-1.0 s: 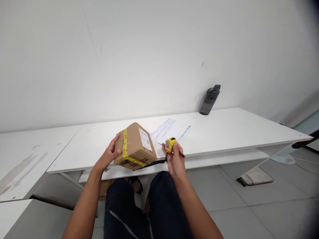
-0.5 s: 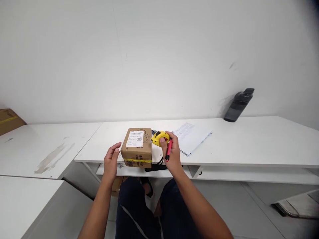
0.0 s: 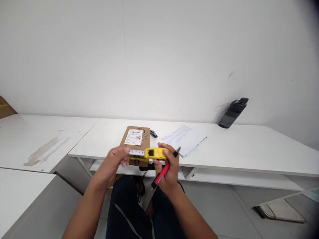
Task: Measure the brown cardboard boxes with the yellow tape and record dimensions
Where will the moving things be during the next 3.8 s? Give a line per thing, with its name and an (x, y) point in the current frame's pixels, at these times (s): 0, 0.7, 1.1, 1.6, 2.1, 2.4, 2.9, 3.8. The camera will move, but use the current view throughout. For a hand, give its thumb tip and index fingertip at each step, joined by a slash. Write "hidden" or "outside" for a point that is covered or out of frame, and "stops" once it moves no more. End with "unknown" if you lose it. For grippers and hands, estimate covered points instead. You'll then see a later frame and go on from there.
yellow tape measure: (156, 153) (155, 136) stops
red and black pen: (164, 171) (158, 145) (159, 145) (159, 143) stops
left hand: (128, 148)/(123, 159) (125, 137)/(124, 135) stops
right hand: (158, 160)/(165, 151) (156, 141)/(153, 134) stops

